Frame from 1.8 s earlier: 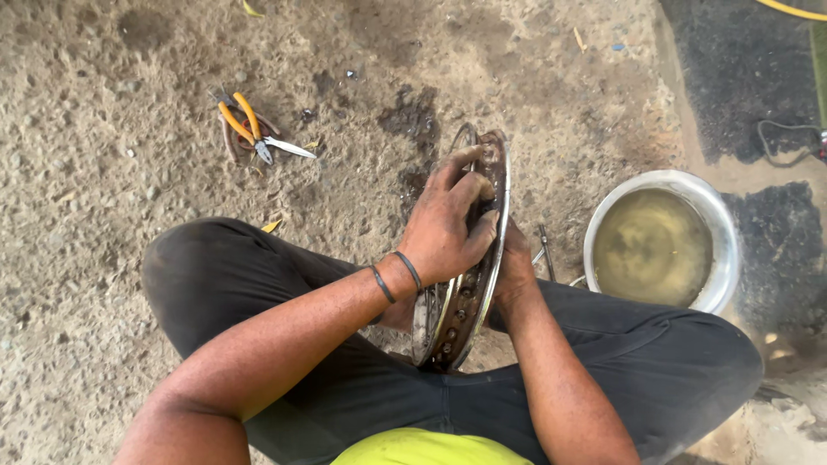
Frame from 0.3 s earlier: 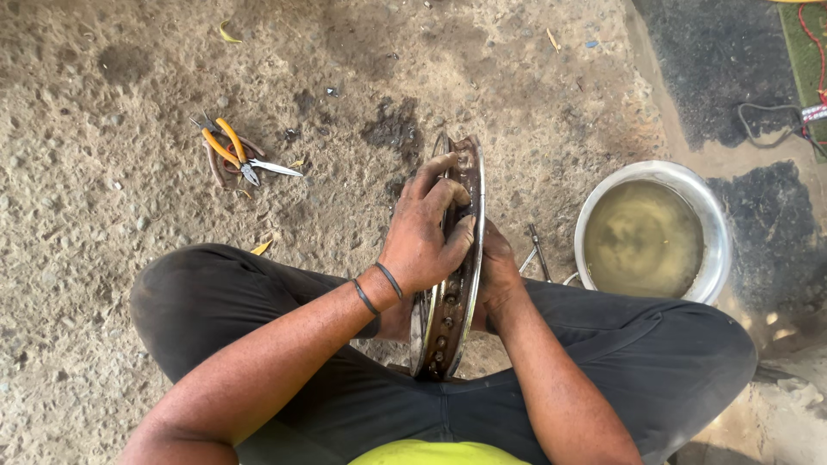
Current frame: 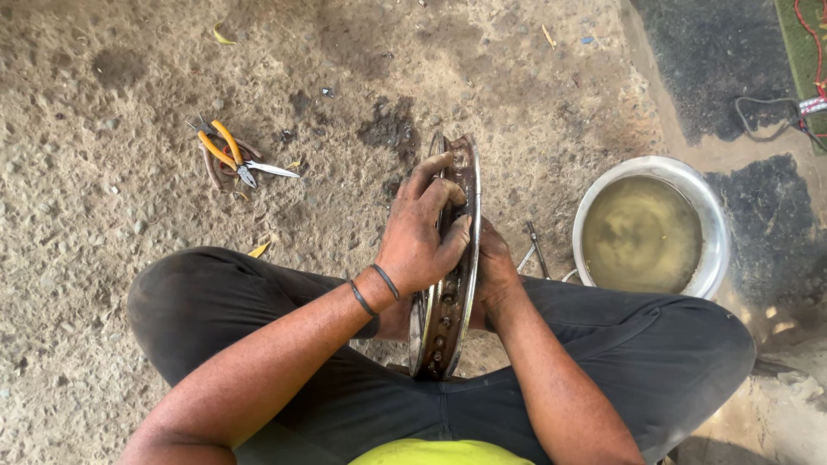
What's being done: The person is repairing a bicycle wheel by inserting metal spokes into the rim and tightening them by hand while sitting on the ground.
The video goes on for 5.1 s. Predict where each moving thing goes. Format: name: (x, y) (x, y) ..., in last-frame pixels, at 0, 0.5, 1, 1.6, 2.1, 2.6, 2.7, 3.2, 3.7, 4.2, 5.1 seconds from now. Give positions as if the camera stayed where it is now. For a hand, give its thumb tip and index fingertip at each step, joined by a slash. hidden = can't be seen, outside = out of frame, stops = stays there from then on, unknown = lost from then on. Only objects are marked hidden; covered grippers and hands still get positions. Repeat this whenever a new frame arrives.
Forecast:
left hand: (463, 225)/(458, 198) (464, 226)/(459, 200) (464, 227)/(460, 199) (466, 227)/(460, 201) (464, 226)/(458, 200) (463, 226)/(459, 201) (463, 227)/(459, 202) (461, 229)/(457, 204) (448, 235)/(456, 201) stops

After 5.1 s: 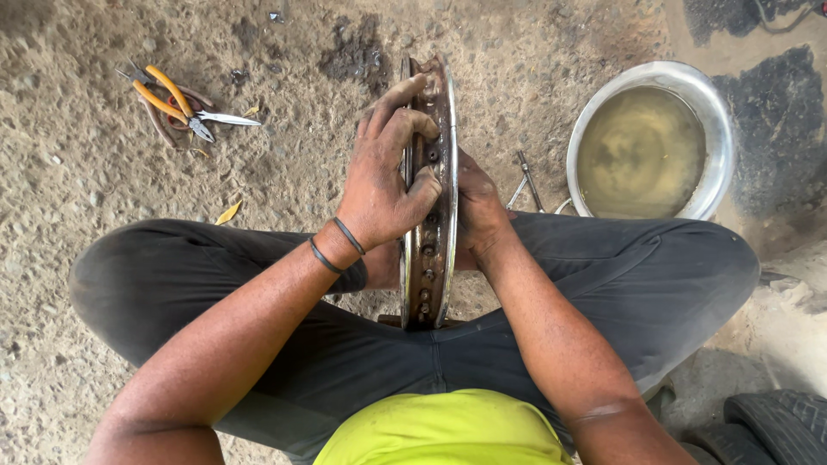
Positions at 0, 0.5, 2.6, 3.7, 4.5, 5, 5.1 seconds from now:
rusty metal wheel rim: (430, 194) (430, 194) (400, 189) (415, 192) (421, 194) stops
left hand: (421, 179)/(430, 135) (421, 175)/(428, 138) (362, 121)/(372, 110) (420, 176)/(407, 209) (427, 169)/(426, 187) (431, 170)/(424, 194) (432, 171)/(425, 195)

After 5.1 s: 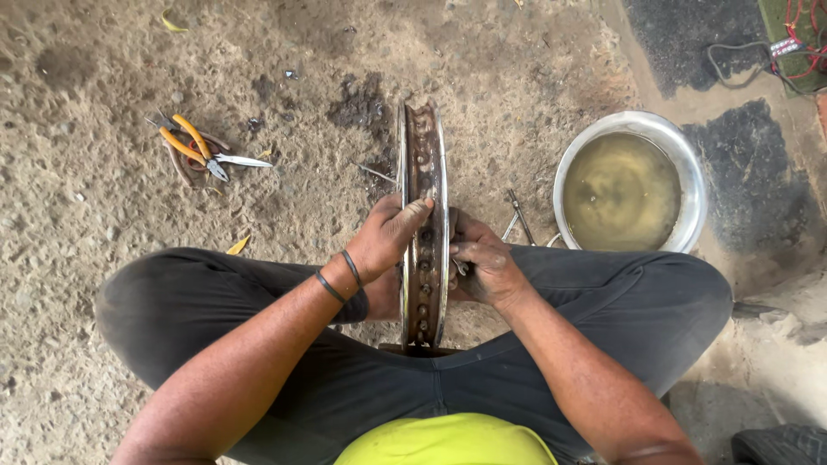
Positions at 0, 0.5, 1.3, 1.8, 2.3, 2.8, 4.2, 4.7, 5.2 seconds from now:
rusty metal wheel rim: (424, 227) (424, 227) (421, 217) (417, 224) (417, 222) (419, 221) (416, 213) (414, 217) (406, 212)
small metal wrench: (461, 266) (462, 245) (472, 176) (464, 162) (455, 148) hidden hidden (462, 204) (455, 170)
left hand: (429, 203)/(423, 227) (429, 204)/(425, 227) (430, 185)/(429, 204) (420, 183)/(418, 203) (421, 168)/(413, 201) (423, 166)/(416, 198) (418, 156)/(413, 189) (416, 161)/(412, 189) (403, 155)/(406, 183)
right hand: (452, 249)/(440, 226) (468, 257)/(465, 237) (471, 150)/(456, 158) (436, 161)/(427, 155) (442, 149)/(445, 136) (449, 210)/(453, 202) (439, 144)/(436, 131) (455, 195)/(446, 192) (415, 107)/(405, 113)

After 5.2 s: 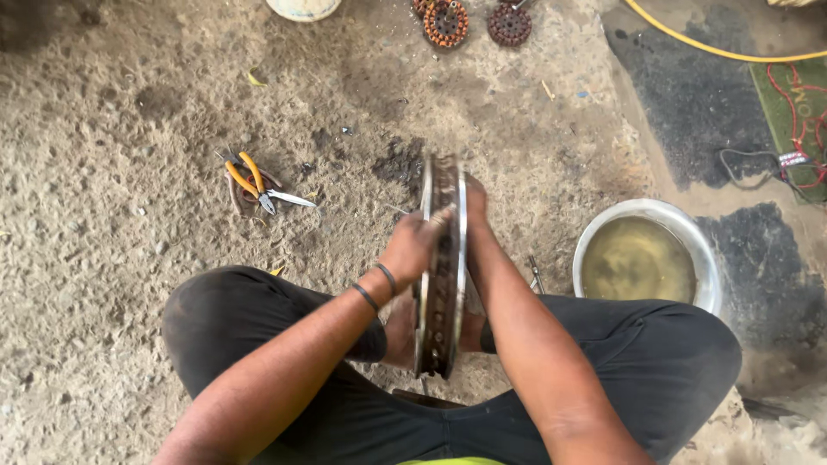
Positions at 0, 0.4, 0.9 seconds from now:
small metal wrench: (490, 235) (486, 213) (488, 272)
right hand: (458, 175)/(447, 178) (469, 205)/(468, 199) (477, 263)/(474, 252)

